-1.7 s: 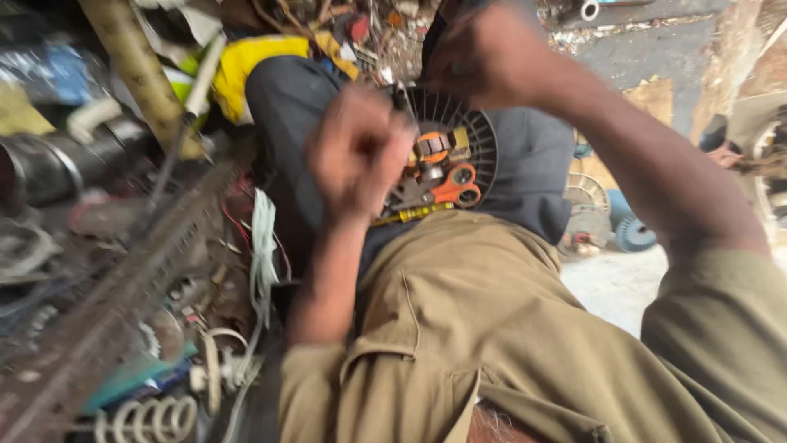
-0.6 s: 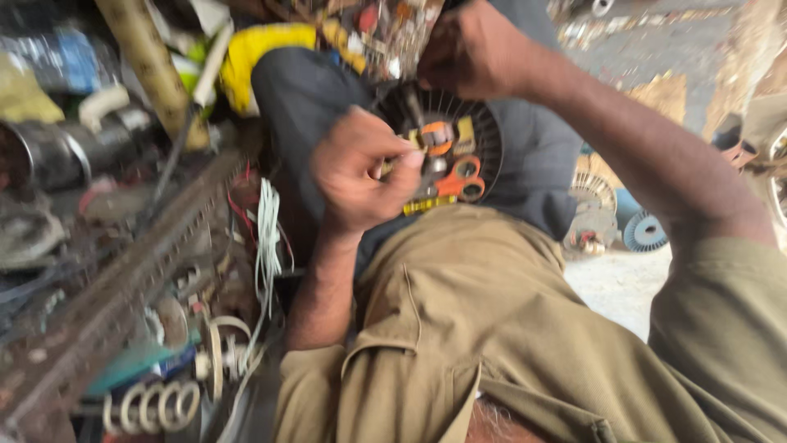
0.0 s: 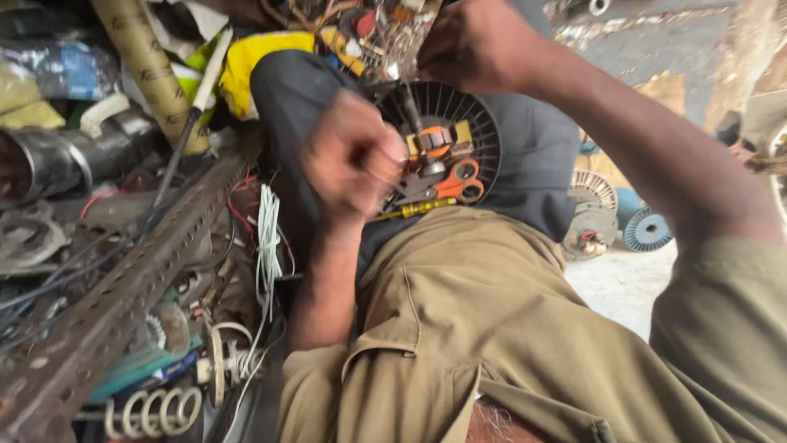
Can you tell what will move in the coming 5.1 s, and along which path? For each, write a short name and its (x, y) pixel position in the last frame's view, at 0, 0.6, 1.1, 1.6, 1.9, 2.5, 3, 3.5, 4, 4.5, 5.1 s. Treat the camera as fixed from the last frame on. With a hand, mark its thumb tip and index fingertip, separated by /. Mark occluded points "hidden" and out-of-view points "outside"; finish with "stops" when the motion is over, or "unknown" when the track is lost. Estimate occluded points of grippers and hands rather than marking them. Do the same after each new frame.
motor stator with shaft and copper coils: (432, 141) (432, 141) (432, 141) (431, 137) (420, 137) (419, 139) (417, 141) (420, 139) (415, 139) (420, 137) (421, 158)
thin copper winding wire: hidden hidden (437, 63) (428, 88) (422, 101) (420, 98) (418, 96) (419, 84) (421, 70) (440, 84) hidden
left hand: (410, 130)/(395, 138) (428, 114)/(413, 114) (380, 128)/(375, 121) (438, 116)/(437, 105) (435, 170)/(429, 163) (438, 81)/(421, 78) (431, 166)/(419, 165) (442, 87)/(419, 88) (437, 172)/(434, 164) (420, 155)/(398, 109) (408, 160)/(375, 117)
right hand: (436, 80)/(430, 71) (435, 68)/(431, 59) (492, 168)/(485, 159) (454, 29)/(447, 25) (423, 61)/(419, 62) (488, 35)/(486, 32) (406, 41)/(404, 35) (503, 36)/(512, 30) (443, 165)/(434, 154) (474, 29)/(474, 35) (450, 105)/(415, 114)

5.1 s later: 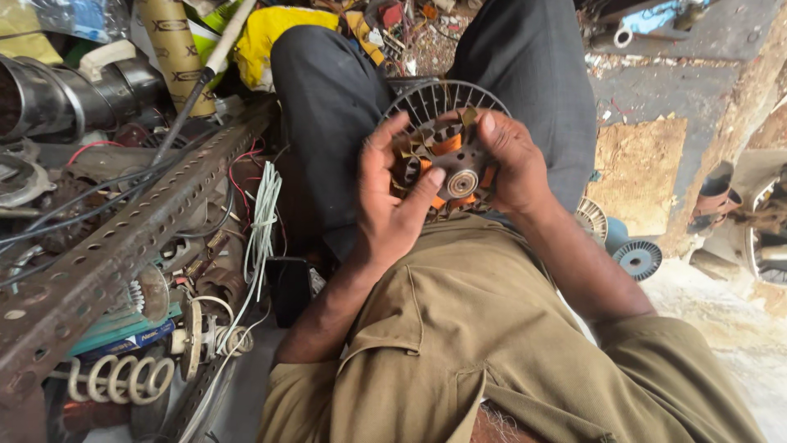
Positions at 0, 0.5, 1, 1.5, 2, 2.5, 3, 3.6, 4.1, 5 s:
motor stator with shaft and copper coils: (448, 166) (438, 165) (452, 145) (469, 143) (455, 138) (447, 146) (452, 192) (457, 198) (451, 193) (455, 141)
left hand: (436, 167)/(411, 119) (435, 146)/(433, 139) (415, 146)/(398, 90) (438, 174)/(424, 131) (422, 178)/(410, 138) (434, 162)/(410, 111) (434, 222)/(424, 186) (450, 235)/(449, 210) (452, 220)/(443, 202) (431, 151)/(421, 126)
right hand: (487, 119)/(446, 122) (468, 121)/(441, 131) (502, 103)/(460, 109) (495, 109)/(468, 106) (466, 155)/(464, 128) (457, 167)/(458, 131) (469, 216)/(467, 194) (461, 228)/(471, 202) (459, 225)/(465, 204) (493, 144)/(481, 114)

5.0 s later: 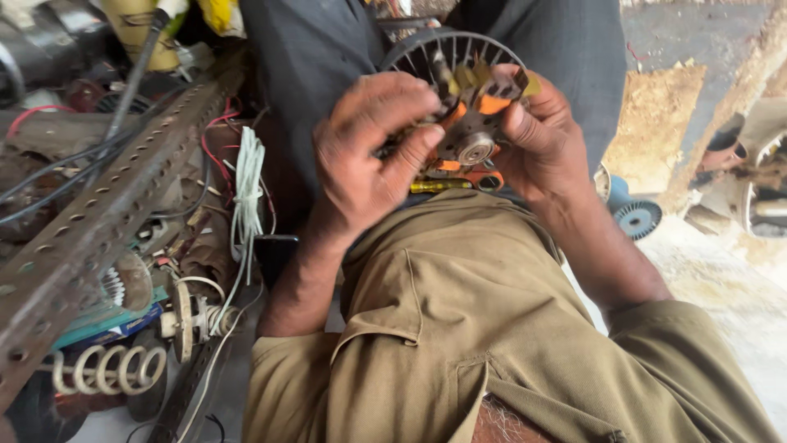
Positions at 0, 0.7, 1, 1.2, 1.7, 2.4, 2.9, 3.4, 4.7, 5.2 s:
motor stator with shaft and copper coils: (467, 114) (451, 110) (457, 107) (456, 110) (446, 108) (456, 117) (457, 121) (448, 125) (460, 120) (460, 120)
thin copper winding wire: hidden hidden hidden hidden hidden hidden (437, 91) outside (427, 82) (427, 82)
left hand: (440, 130)/(429, 100) (435, 96)/(427, 87) (456, 95)/(461, 71) (460, 92)/(477, 75) (428, 133)/(416, 46) (450, 135)/(452, 117) (420, 86)/(411, 81) (444, 73)/(438, 65) (347, 56)/(341, 55) unknown
right hand: (514, 119)/(500, 79) (504, 93)/(477, 62) (515, 87)/(483, 69) (509, 87)/(477, 69) (483, 104)/(459, 83) (456, 144)/(460, 106) (458, 69)/(443, 54) (466, 118)/(472, 112) (493, 208)/(464, 179) (527, 177)/(525, 154)

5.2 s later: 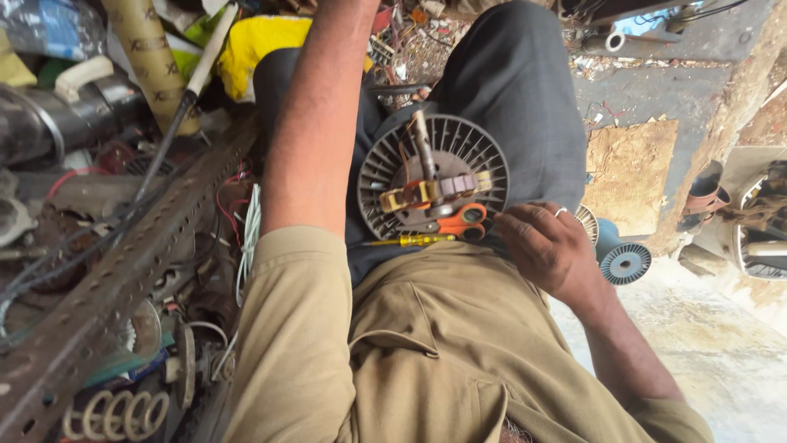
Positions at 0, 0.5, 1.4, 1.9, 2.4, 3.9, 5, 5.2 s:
motor stator with shaft and copper coils: (434, 192) (434, 192) (434, 192) (434, 192) (434, 192) (453, 190) (463, 177) (460, 178)
yellow insulation paper strip: hidden hidden (446, 222) (447, 205) (446, 212) hidden hidden hidden
right hand: (503, 232)/(499, 213) (515, 226)/(520, 186) (469, 219)/(475, 207) (455, 215)/(465, 198) (450, 224)/(464, 199) (448, 206)/(453, 168) (453, 197)/(447, 161) (449, 198)/(443, 163)

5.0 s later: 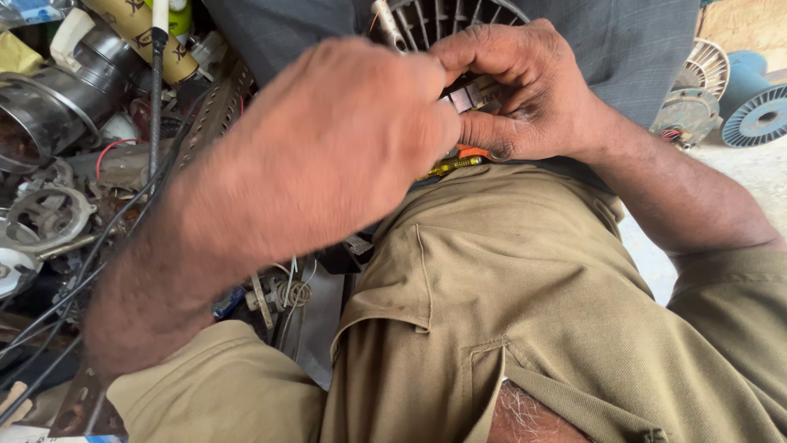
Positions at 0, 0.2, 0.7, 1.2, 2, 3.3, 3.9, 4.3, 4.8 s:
motor stator with shaft and copper coils: (455, 103) (451, 105) (440, 113) (433, 131) (450, 129) (443, 119) stops
yellow insulation paper strip: hidden hidden hidden (417, 138) hidden (422, 150) (432, 152) (442, 139) hidden
left hand: (437, 134)/(414, 135) (426, 143)/(411, 144) (429, 148)/(416, 145) (437, 161)/(403, 88) (448, 145)/(432, 130) (456, 143)/(418, 120) (441, 154)/(421, 153) (449, 150)/(435, 147) (359, 156)/(322, 139)
right hand: (448, 132)/(435, 76) (444, 133)/(431, 79) (446, 127)/(425, 83) (448, 138)/(440, 102) (456, 155)/(455, 120) (450, 126)/(433, 95) (462, 121)/(451, 92) (465, 83)/(464, 73) unknown

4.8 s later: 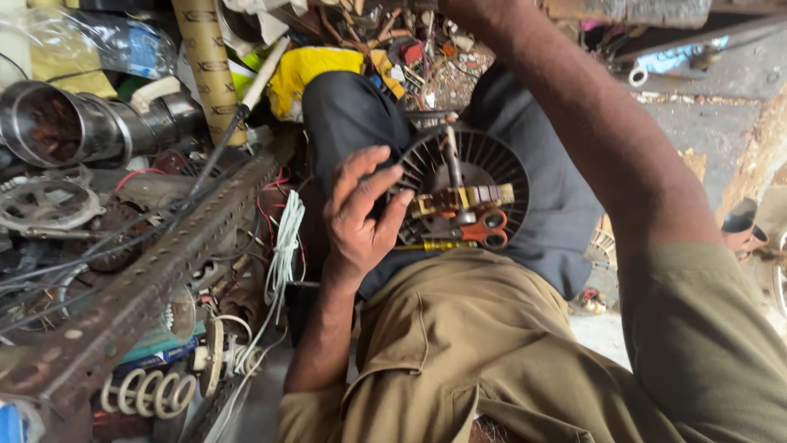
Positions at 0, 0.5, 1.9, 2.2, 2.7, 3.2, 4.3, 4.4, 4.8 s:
motor stator with shaft and copper coils: (461, 199) (461, 199) (461, 199) (461, 199) (478, 191) (471, 198) (472, 203) (471, 202) (501, 197)
yellow insulation paper strip: hidden (483, 24) (500, 206) (502, 211) (470, 197) hidden hidden hidden hidden
left hand: (412, 193)/(398, 169) (401, 179)/(392, 161) (500, 222)/(502, 210) (499, 227)/(503, 209) (495, 202)/(497, 177) (478, 207)/(463, 156) (506, 196)/(501, 193) (507, 194)/(504, 191) (496, 199)/(492, 196)

